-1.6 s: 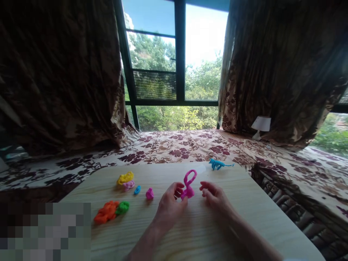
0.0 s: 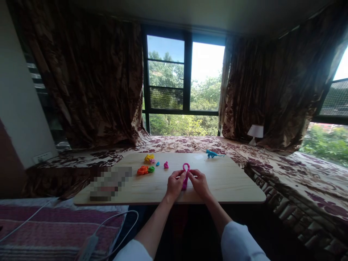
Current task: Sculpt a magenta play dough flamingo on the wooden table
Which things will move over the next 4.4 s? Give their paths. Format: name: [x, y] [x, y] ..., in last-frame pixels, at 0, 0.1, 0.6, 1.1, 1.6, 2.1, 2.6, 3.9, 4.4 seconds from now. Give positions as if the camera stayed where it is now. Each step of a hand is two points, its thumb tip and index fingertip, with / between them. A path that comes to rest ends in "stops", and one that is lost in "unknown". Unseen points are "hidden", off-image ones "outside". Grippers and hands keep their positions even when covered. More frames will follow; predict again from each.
small magenta play dough lump: [166, 165] [166, 165] [166, 165] [166, 165] [166, 165] [166, 165] [166, 165] hidden [171, 173]
left hand: [185, 173]/[185, 171] [185, 173]/[185, 171] [184, 173]/[184, 170] [184, 174]/[184, 172] [182, 173]/[183, 173] [182, 174]/[183, 173] [184, 179]/[185, 176] [170, 168]/[169, 164] [171, 173]/[168, 169]

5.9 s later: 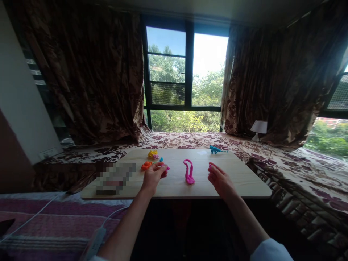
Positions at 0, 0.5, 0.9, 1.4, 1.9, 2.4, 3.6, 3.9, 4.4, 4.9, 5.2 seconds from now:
thin magenta play dough piece: [210, 169] [215, 172] [208, 174] [197, 176] [179, 180] hidden [196, 164] [190, 166] [190, 171] [189, 174] [194, 175]
left hand: [167, 166]/[165, 165] [166, 169]/[168, 163] [172, 169]/[173, 163] [162, 169]/[175, 160] unknown
right hand: [212, 167]/[211, 164] [214, 166]/[211, 165] [212, 166]/[208, 164] [167, 187]/[167, 168] [155, 193]/[157, 168] [173, 173]/[170, 160] [199, 163]/[196, 163] [195, 164]/[193, 165] [197, 171]/[193, 170] [192, 177]/[187, 174] [200, 171]/[197, 171]

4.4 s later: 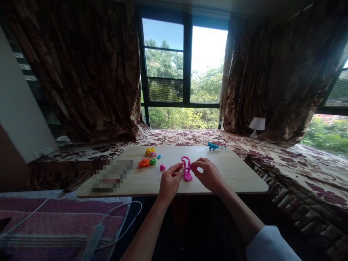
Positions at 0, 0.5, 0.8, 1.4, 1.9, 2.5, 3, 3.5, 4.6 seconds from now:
thin magenta play dough piece: [187, 168] [186, 170] [191, 172] [200, 174] [206, 175] [204, 176] hidden hidden hidden
left hand: [184, 170]/[184, 163] [187, 172]/[188, 172] [182, 173]/[183, 174] [166, 165]/[165, 168] [166, 164]/[164, 167] [167, 166]/[168, 166] [167, 170]/[169, 171] stops
right hand: [195, 168]/[190, 167] [190, 173]/[185, 171] [197, 168]/[195, 168] [206, 174]/[204, 172] [207, 175]/[204, 176] [206, 176]/[207, 181] [204, 174]/[203, 176] [211, 176]/[209, 179] [217, 178]/[216, 180]

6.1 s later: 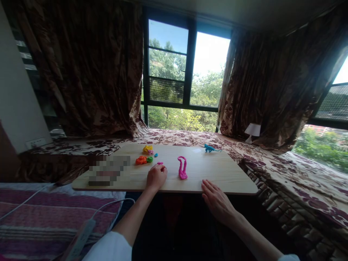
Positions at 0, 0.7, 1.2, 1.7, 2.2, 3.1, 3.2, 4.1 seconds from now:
thin magenta play dough piece: hidden hidden hidden hidden hidden [207, 178] [207, 178] [184, 161]
left hand: [165, 168]/[166, 170] [165, 168]/[166, 170] [165, 168]/[166, 170] [165, 168]/[166, 169] [165, 168]/[166, 170] [165, 168]/[166, 170] [165, 168]/[166, 169] [183, 164]/[182, 162]
right hand: [204, 194]/[201, 183] [209, 202]/[203, 182] [214, 197]/[205, 179] [206, 194]/[199, 176] [202, 195]/[200, 177] [213, 186]/[204, 170] [210, 184]/[204, 172] [188, 160]/[186, 160]

